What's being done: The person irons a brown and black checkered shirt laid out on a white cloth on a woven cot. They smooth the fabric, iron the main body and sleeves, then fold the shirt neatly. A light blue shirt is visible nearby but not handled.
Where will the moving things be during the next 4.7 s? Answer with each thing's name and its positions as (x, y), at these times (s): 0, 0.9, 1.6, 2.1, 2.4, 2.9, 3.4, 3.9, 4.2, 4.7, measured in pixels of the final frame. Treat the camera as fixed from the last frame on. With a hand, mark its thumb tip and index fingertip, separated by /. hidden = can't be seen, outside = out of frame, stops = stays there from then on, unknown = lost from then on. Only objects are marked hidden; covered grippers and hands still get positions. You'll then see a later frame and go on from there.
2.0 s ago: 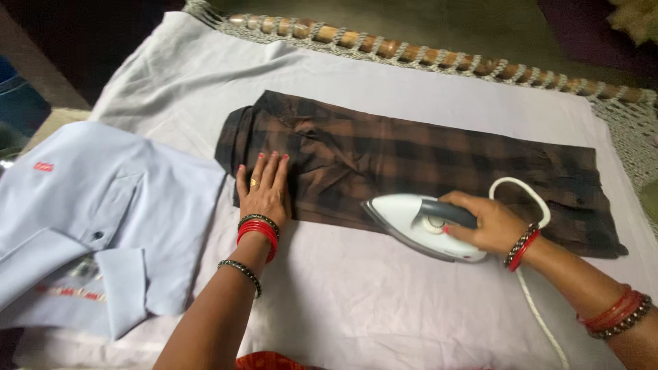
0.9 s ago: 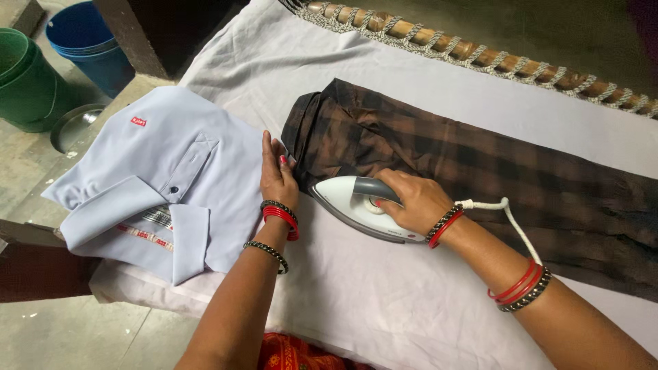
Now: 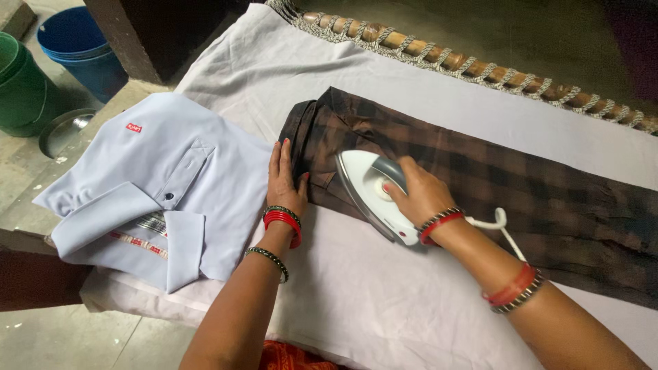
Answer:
white and grey electric iron: (378, 195) (346, 173) (495, 239) (529, 231) (506, 218) (482, 187) (531, 198) (581, 206) (577, 221) (528, 216)
left hand: (305, 177)/(286, 138) (293, 177)/(283, 139) (299, 174)/(290, 138) (421, 202)/(423, 162) (427, 209)/(428, 176) stops
right hand: (387, 185)/(401, 171) (350, 159)/(358, 137) (506, 226)/(520, 198) (545, 214)/(553, 205) (514, 226)/(531, 209) (492, 197)/(504, 154) (536, 203)/(557, 168) (588, 206)/(612, 179) (582, 227)/(611, 195) (540, 223)/(545, 185)

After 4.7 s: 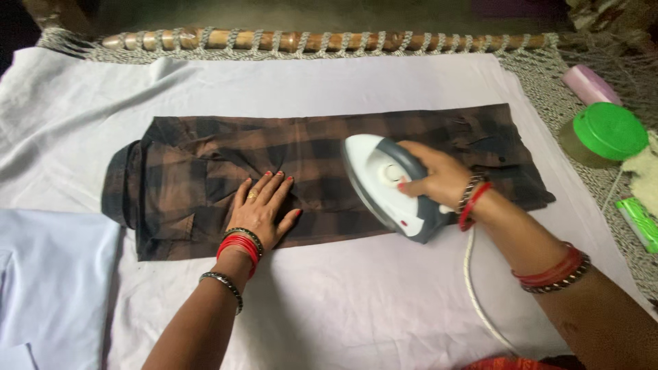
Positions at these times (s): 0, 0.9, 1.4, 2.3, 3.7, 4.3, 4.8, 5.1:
white and grey electric iron: (391, 185) (347, 147) (433, 142) (519, 178) (535, 159) (568, 169) (477, 168) (460, 188)
right hand: (401, 190)/(395, 147) (353, 141)/(344, 98) (437, 135)/(441, 92) (514, 164)/(524, 130) (543, 145)/(574, 124) (573, 155)/(606, 135) (496, 162)/(507, 145) (480, 182)/(485, 168)

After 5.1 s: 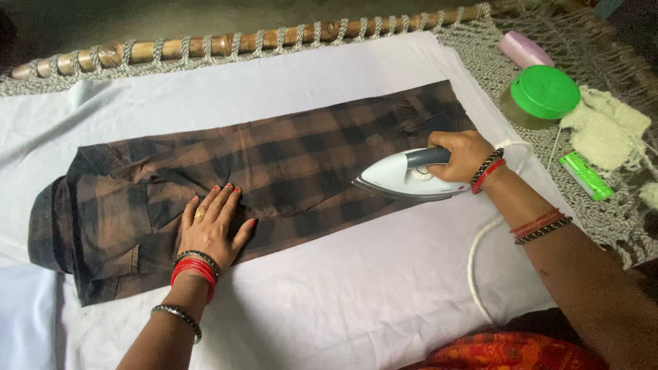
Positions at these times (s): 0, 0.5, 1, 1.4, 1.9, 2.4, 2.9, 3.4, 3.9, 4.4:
white and grey electric iron: (413, 175) (386, 198) (353, 212) (322, 228) (278, 245) (204, 271) (162, 286) (203, 294) (277, 181) (251, 190)
left hand: (253, 224)/(236, 190) (252, 223)/(234, 188) (246, 222)/(228, 189) (228, 221)/(209, 186) (157, 248)/(136, 213) (79, 273)/(31, 244) (29, 292)/outside (99, 252)/(53, 233) (184, 247)/(156, 214) (178, 247)/(155, 218)
right hand: (430, 166)/(433, 152) (407, 187)/(410, 176) (374, 199)/(376, 189) (342, 213)/(342, 203) (293, 227)/(295, 213) (216, 251)/(215, 236) (175, 264)/(174, 249) (218, 280)/(217, 258) (267, 167)/(283, 156) (233, 171)/(247, 162)

